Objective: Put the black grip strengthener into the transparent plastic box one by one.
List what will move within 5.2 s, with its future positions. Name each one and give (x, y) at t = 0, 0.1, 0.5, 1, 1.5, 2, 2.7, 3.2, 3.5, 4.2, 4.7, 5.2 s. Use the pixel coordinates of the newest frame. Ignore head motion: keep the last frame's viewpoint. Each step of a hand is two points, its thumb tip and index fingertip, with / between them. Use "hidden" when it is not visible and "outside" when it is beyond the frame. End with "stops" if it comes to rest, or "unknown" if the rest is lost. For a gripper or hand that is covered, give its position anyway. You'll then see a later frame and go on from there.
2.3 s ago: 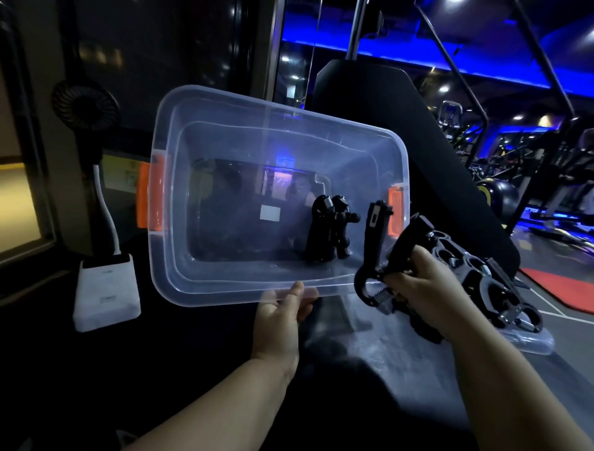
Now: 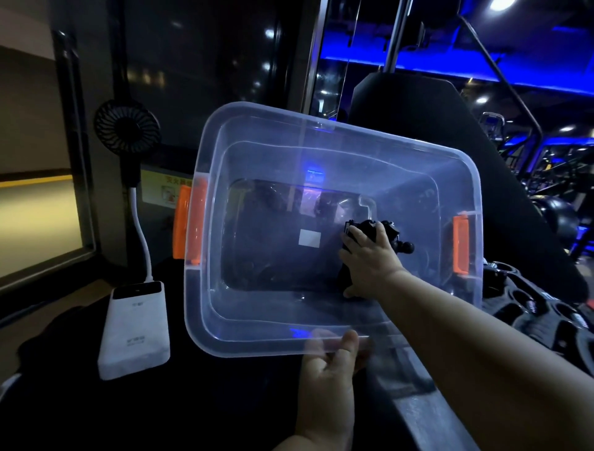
black grip strengthener: hidden hidden hidden hidden (538, 346) (536, 342) (537, 352) (525, 355) (529, 365) (510, 360) (502, 353) (428, 261)

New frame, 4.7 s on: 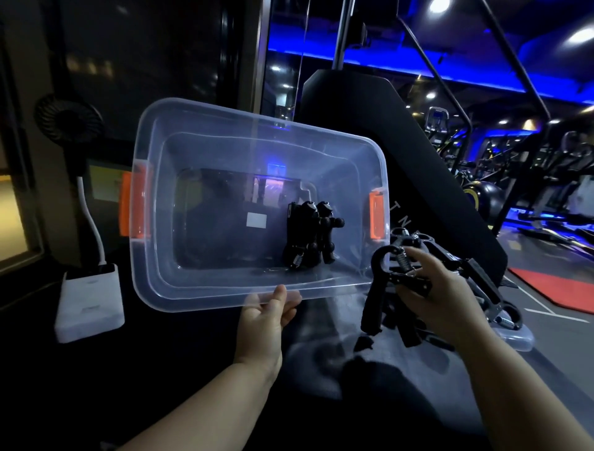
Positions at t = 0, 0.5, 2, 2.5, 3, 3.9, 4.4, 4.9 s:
black grip strengthener: (392, 290) (336, 224) (287, 232) stops
right hand: (398, 291)/(398, 248) (337, 224)/(336, 188) (260, 256)/(280, 211) (269, 258)/(277, 208) (266, 250)/(275, 210) (384, 272)/(397, 264) (397, 282)/(408, 273) (407, 296)/(408, 291)

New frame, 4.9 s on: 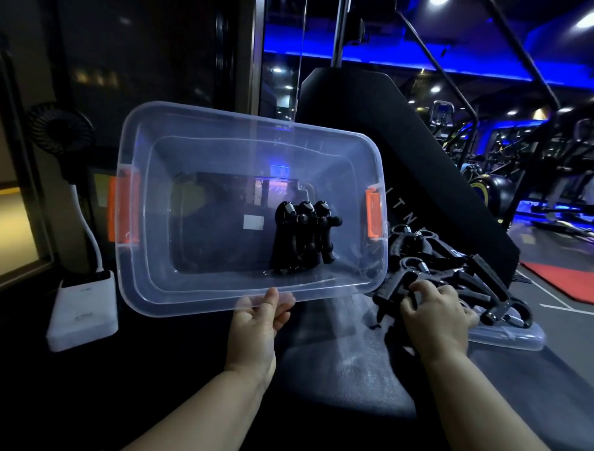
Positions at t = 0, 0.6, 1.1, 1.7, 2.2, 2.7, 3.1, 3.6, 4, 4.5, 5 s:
black grip strengthener: (405, 293) (399, 299) (406, 295) (410, 291) (382, 294) (379, 296) (377, 295) (340, 223) (279, 239) stops
left hand: (271, 288)/(273, 294) (271, 288)/(272, 292) (272, 287)/(274, 292) (272, 287)/(273, 293) (271, 287)/(273, 293) (266, 289)/(255, 296) (213, 284)/(222, 290) (223, 288)/(222, 297) (225, 298)/(221, 307) (218, 302)/(221, 309) (218, 303)/(218, 313)
right hand: (408, 295)/(410, 289) (396, 318)/(400, 291) (400, 304)/(404, 286) (403, 283)/(423, 278) (384, 263)/(401, 270) (382, 290)/(403, 243) (373, 320)/(363, 276) (330, 256)/(327, 222) (275, 264)/(269, 231) (274, 248)/(273, 231) (261, 262)/(257, 236)

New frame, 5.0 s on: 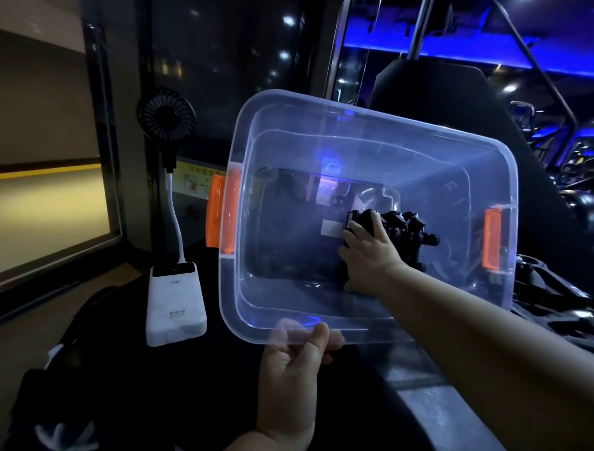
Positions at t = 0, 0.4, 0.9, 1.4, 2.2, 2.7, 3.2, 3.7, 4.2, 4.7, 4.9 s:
black grip strengthener: hidden hidden hidden (547, 347) (547, 353) (560, 354) (564, 367) (542, 342) (549, 299) (382, 258) (354, 257)
left hand: (323, 325)/(320, 336) (323, 326)/(314, 333) (321, 323)/(313, 328) (317, 311)/(342, 327) (321, 314)/(341, 332) (320, 314)/(340, 333) (319, 314)/(340, 333) (319, 314)/(340, 333) (319, 314)/(338, 332) (324, 321)/(341, 328) (324, 321)/(340, 332)
right hand: (342, 273)/(338, 243) (339, 277)/(333, 235) (411, 286)/(424, 270) (503, 333)/(524, 322) (497, 360)/(538, 352) (517, 352)/(582, 324) (559, 368)/(570, 312) (523, 337)/(556, 298) (551, 285)/(592, 234) (377, 237)/(381, 211) (350, 247)/(351, 225)

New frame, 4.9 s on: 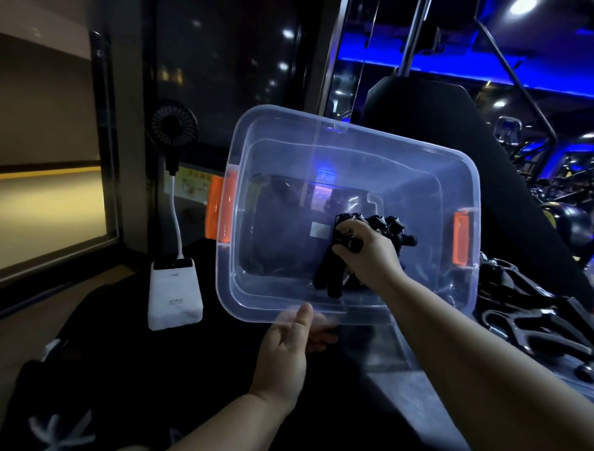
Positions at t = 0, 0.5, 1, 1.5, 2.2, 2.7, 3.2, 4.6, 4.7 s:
black grip strengthener: hidden hidden hidden hidden (526, 336) (526, 336) (521, 338) (485, 334) (484, 335)
right hand: (335, 246)/(336, 226) (335, 242)/(335, 222) (316, 269)/(319, 236) (311, 261)/(312, 228) (427, 271)/(435, 260) (491, 324)/(500, 319) (470, 327)/(484, 318) (462, 338)/(487, 329) (462, 339)/(505, 326)

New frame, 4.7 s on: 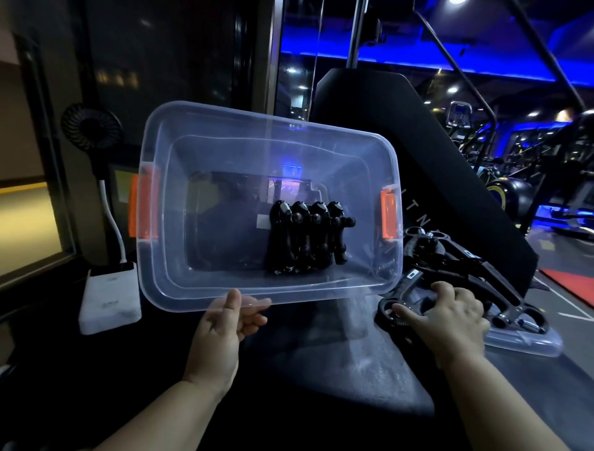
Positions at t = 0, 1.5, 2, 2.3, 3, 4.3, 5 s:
black grip strengthener: (413, 299) (469, 260) (317, 224) (269, 237) (264, 237) (266, 237) (270, 240)
right hand: (395, 305)/(433, 290) (442, 265)/(468, 250) (307, 251)/(308, 221) (268, 257)/(267, 227) (260, 253)/(268, 223) (268, 252)/(271, 225) (413, 262)/(406, 263)

